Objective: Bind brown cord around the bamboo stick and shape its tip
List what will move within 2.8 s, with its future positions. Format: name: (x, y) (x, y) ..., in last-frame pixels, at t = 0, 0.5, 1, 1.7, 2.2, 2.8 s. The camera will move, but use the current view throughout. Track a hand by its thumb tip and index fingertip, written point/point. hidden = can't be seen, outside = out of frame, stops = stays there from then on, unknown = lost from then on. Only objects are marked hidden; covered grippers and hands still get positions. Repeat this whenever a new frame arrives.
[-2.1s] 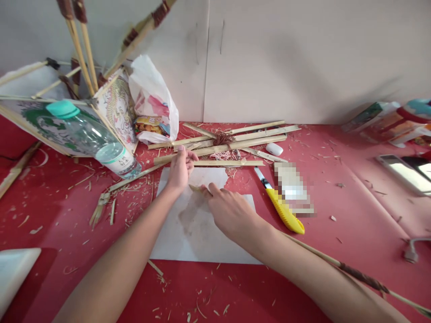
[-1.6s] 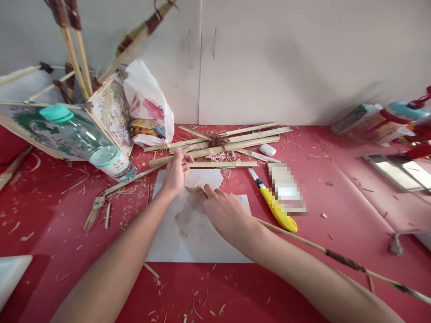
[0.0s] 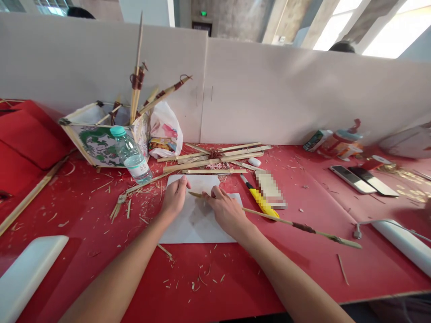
pointed bamboo stick with brown cord bindings: (271, 218) (269, 225) (271, 235) (264, 240) (267, 246) hidden
right hand: (218, 203)/(204, 193) (212, 199)/(206, 197) (215, 205)/(205, 201) (209, 204)/(203, 204) (209, 207)/(203, 206) (217, 216)/(205, 212)

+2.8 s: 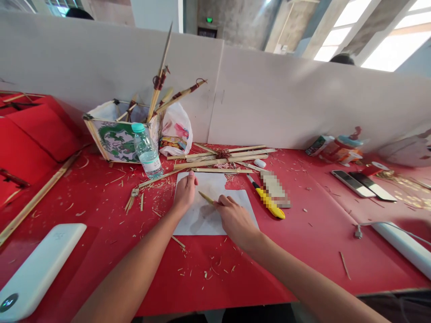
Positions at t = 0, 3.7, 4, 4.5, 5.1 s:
pointed bamboo stick with brown cord bindings: hidden (266, 267) (281, 281) hidden hidden
right hand: (226, 212)/(213, 208) (208, 206)/(204, 204) (217, 212)/(207, 205) (214, 209)/(207, 205) (224, 220)/(211, 211)

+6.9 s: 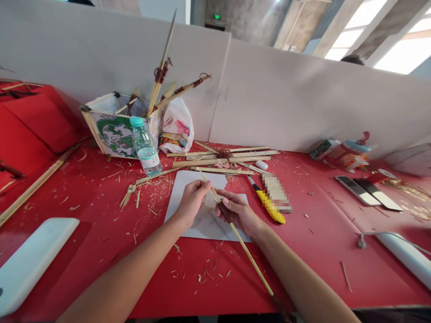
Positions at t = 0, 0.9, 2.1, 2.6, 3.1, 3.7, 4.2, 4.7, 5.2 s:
pointed bamboo stick with brown cord bindings: (248, 254) (246, 246) (246, 249) (248, 246) (247, 251) (256, 238) (287, 264) (284, 257) (282, 247)
pale gray sandpaper sheet: (206, 208) (206, 208) (206, 208) (206, 208) (206, 208) (206, 208) (210, 207) (209, 208) (206, 180)
left hand: (214, 180)/(205, 192) (211, 177)/(205, 188) (209, 180)/(205, 189) (202, 179)/(200, 188) (204, 179)/(202, 184) (188, 176)/(188, 177) (177, 183)/(176, 187) (177, 182)/(177, 182) (173, 161)/(172, 160)
right hand: (223, 198)/(212, 192) (219, 205)/(219, 206) (216, 213)/(223, 205) (215, 214)/(224, 207) (214, 217)/(224, 209) (229, 195)/(230, 196) (251, 205)/(256, 210) (249, 212)/(257, 208) (246, 193)/(255, 188)

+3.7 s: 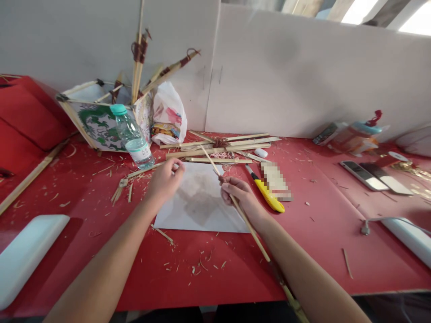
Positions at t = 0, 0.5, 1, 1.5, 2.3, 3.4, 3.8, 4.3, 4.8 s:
pointed bamboo stick with brown cord bindings: (251, 229) (284, 254) (281, 247) (279, 238) (282, 253) (315, 259) (307, 257) hidden hidden
pale gray sandpaper sheet: (202, 198) (205, 199) (204, 199) (197, 170) (207, 168) (219, 188) (208, 199) stops
left hand: (180, 168)/(180, 169) (170, 176)/(170, 179) (170, 174)/(170, 174) (160, 151)/(160, 151) (166, 165)/(158, 170) (169, 161)/(168, 161) (174, 171)/(172, 167) (174, 174)/(175, 172) (188, 181)/(192, 181)
right hand: (221, 185)/(224, 187) (247, 195)/(252, 200) (245, 202)/(254, 197) (240, 183)/(250, 177) (246, 189)/(258, 185) (278, 192)/(283, 188) (248, 197)/(257, 198) (223, 201)/(222, 209) (221, 206)/(218, 204)

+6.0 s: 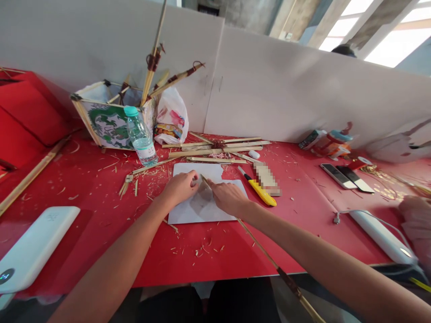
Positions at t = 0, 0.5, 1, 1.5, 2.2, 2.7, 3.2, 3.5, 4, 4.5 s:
pointed bamboo stick with brown cord bindings: (255, 240) (259, 250) (265, 251) (255, 244) (271, 276) (281, 275) (286, 286) (260, 247) (259, 246) (248, 225)
right hand: (218, 193)/(208, 179) (223, 203)/(211, 187) (224, 204)/(211, 189) (221, 200)/(210, 186) (229, 215)/(215, 195) (229, 212)/(216, 198) (236, 222)/(220, 201) (222, 201)/(210, 185) (222, 197)/(212, 183) (214, 184)/(209, 177)

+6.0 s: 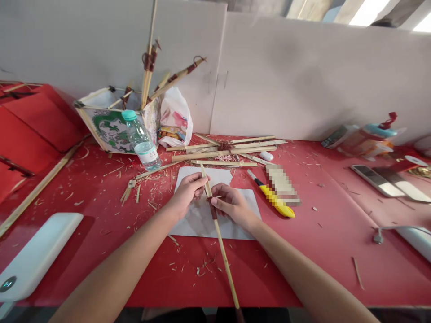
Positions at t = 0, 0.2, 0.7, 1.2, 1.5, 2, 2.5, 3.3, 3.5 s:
pointed bamboo stick with brown cord bindings: (223, 251) (223, 253) (226, 256) (226, 254) (227, 254) (228, 255) (227, 258) stops
left hand: (210, 177)/(211, 180) (209, 177)/(210, 179) (214, 178)/(210, 183) (217, 185)/(213, 189) (220, 189)/(218, 190) (219, 188)/(217, 190) (218, 184)/(214, 190) (220, 186)/(217, 193) (222, 188)/(219, 194)
right hand: (210, 199)/(213, 196) (212, 195)/(212, 196) (214, 194)/(212, 198) (217, 193)/(215, 195) (219, 193)/(218, 195) (219, 193)/(220, 196) (217, 196)/(218, 199) stops

